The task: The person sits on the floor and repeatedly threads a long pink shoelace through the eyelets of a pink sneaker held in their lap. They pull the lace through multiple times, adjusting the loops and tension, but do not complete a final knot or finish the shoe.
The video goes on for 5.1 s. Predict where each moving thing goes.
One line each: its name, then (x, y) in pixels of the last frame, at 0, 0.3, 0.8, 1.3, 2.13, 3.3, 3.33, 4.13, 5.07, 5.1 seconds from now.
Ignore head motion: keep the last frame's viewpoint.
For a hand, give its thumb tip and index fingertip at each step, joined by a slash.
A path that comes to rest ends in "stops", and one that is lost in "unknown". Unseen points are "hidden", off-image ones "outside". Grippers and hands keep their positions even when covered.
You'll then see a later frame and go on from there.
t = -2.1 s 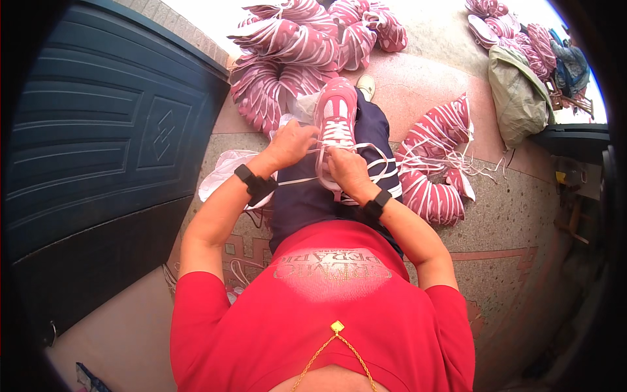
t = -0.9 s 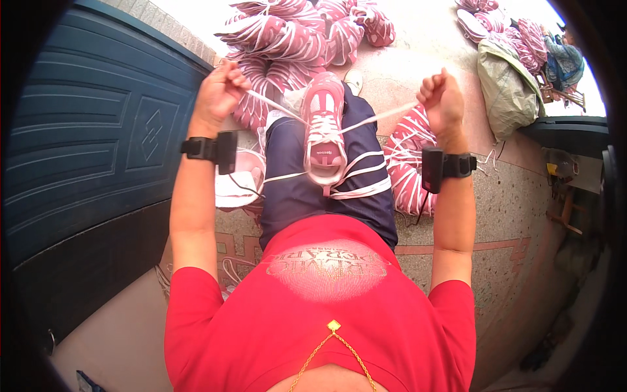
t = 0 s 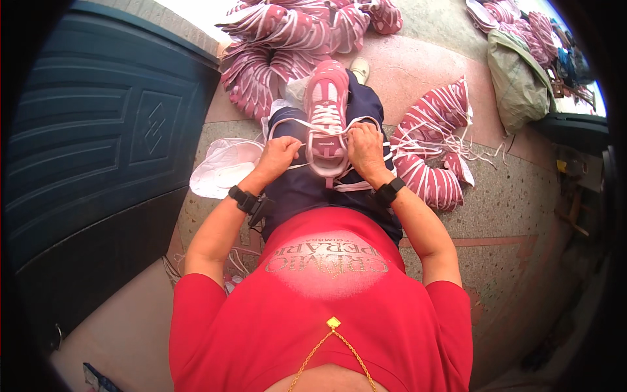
pink sneaker upper: (327, 122) (326, 121) (325, 117) (326, 116) (319, 111) (319, 111) (319, 111) hidden hidden hidden
pink sneaker upper: (225, 168) (225, 168) (225, 168) (225, 168) (225, 168) (237, 103) (256, 93) (329, 127) stops
left hand: (300, 143)/(300, 147) (305, 138)/(301, 142) (315, 147)/(305, 144) (308, 146)/(310, 139) (213, 139)/(203, 132) (219, 103)/(217, 90) (219, 107)/(220, 98) (305, 191)/(313, 164) (313, 185)/(320, 178) (313, 184)/(320, 178)
right hand: (350, 137)/(350, 133) (348, 137)/(349, 135) (347, 145)/(353, 139) (350, 146)/(343, 136) (373, 145)/(369, 142) (251, 146)/(266, 140) (255, 139)/(270, 136) (372, 122)/(362, 130) (355, 158)/(360, 157) (345, 158)/(355, 153)

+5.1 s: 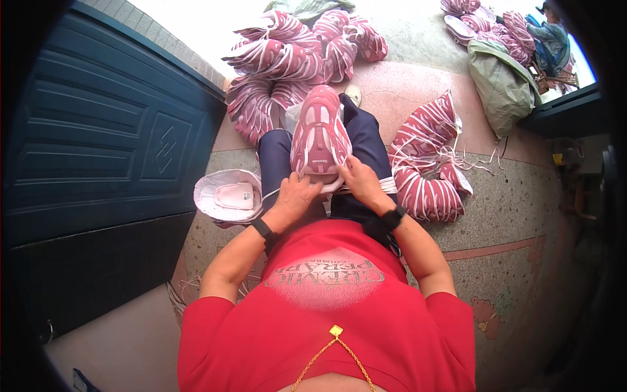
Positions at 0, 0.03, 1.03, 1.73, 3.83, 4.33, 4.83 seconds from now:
left hand: (311, 191)/(318, 186) (311, 191)/(318, 185) (310, 131)/(311, 128) (314, 131)/(317, 120) (66, 163)/(69, 163) (236, 105)/(238, 100) (326, 121)/(328, 127)
right hand: (348, 163)/(352, 163) (339, 163)/(348, 160) (332, 124)/(336, 126) (327, 128)/(331, 130) unknown

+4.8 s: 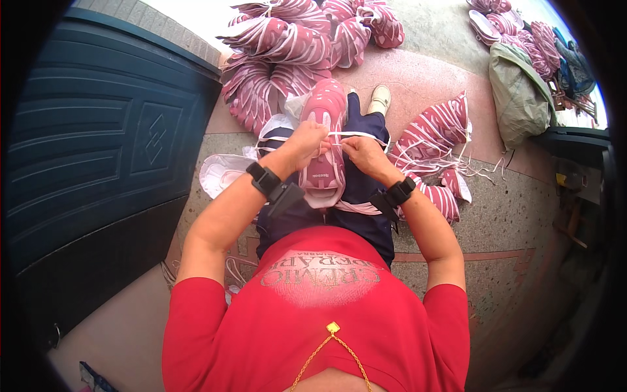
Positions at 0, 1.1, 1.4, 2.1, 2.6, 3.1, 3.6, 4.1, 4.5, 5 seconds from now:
pale pink shoelace: (334, 135) (330, 135) (333, 135) (317, 140) (317, 128) (319, 136) (341, 132) (338, 133) (326, 138) (325, 136)
left hand: (330, 130)/(331, 135) (325, 138)/(320, 136) (330, 143)/(321, 142) (286, 149)/(291, 143) (302, 134)/(300, 136) (312, 138)/(306, 136) (306, 148)/(309, 140) (308, 147)/(312, 141) (312, 159)/(316, 149) (323, 141)/(325, 144)
right hand: (343, 144)/(345, 148) (331, 150)/(337, 142) (338, 147)/(335, 142) (295, 175)/(301, 171) (321, 129)/(331, 131) (332, 125)/(333, 139) (315, 145)/(319, 145) (316, 145)/(318, 144) (321, 163)/(324, 163) (334, 137)/(325, 136)

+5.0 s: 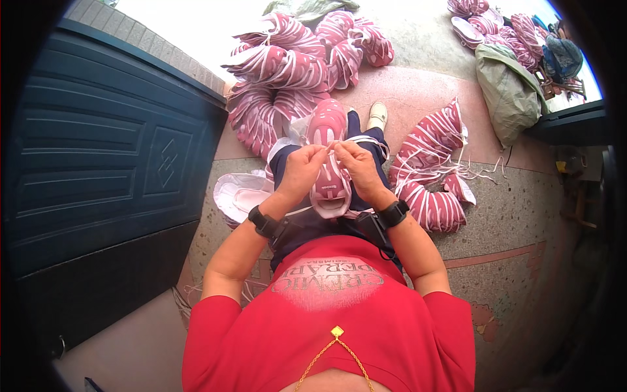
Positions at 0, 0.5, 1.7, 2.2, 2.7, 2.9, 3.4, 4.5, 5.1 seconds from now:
pale pink shoelace: (330, 147) (325, 148) (330, 150) (334, 147) (327, 159) (326, 158) (337, 171) (331, 170) (329, 165)
left hand: (328, 151)/(331, 155) (323, 156)/(325, 160) (302, 140)/(303, 137) (328, 144)/(326, 139) (350, 184)/(350, 190) (350, 220)/(345, 217) (332, 151)/(330, 148) (326, 141)/(323, 138) (318, 153)/(321, 144)

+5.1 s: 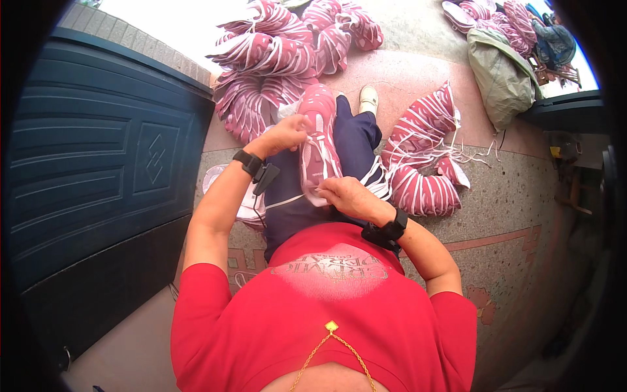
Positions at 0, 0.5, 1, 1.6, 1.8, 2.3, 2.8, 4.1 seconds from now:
pale pink shoelace: (319, 152) (310, 163) (307, 155) (304, 145) (314, 144) stops
left hand: (307, 139)/(310, 130) (319, 125)/(310, 121) (321, 127)/(315, 119) (120, 196)/(119, 202) (157, 151)/(156, 159) (304, 154)/(301, 142) (306, 138)/(299, 139) (299, 144)/(297, 148)
right hand: (321, 193)/(325, 194) (468, 98)/(444, 69) unknown

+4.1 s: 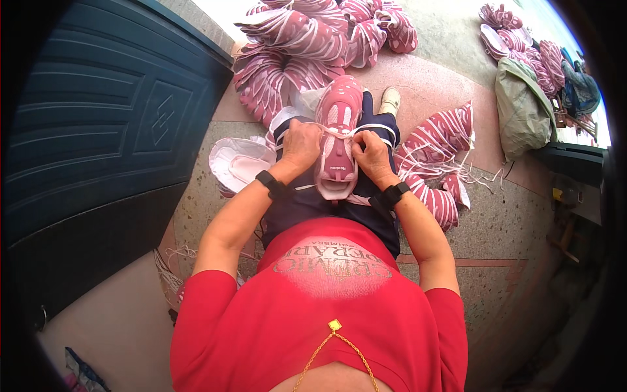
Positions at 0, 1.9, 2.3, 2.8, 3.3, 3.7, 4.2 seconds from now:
pale pink shoelace: (338, 132) (348, 131) (345, 120) (344, 133) (331, 131) (329, 127) (363, 139)
left hand: (320, 133)/(317, 136) (343, 133)/(336, 131) (342, 119)/(337, 118) (334, 124)/(334, 121) (318, 125)/(321, 123) (313, 112)/(316, 104) (362, 136)/(363, 135)
right hand: (355, 143)/(358, 140) (353, 144)/(351, 141) (347, 139)/(345, 134) unknown

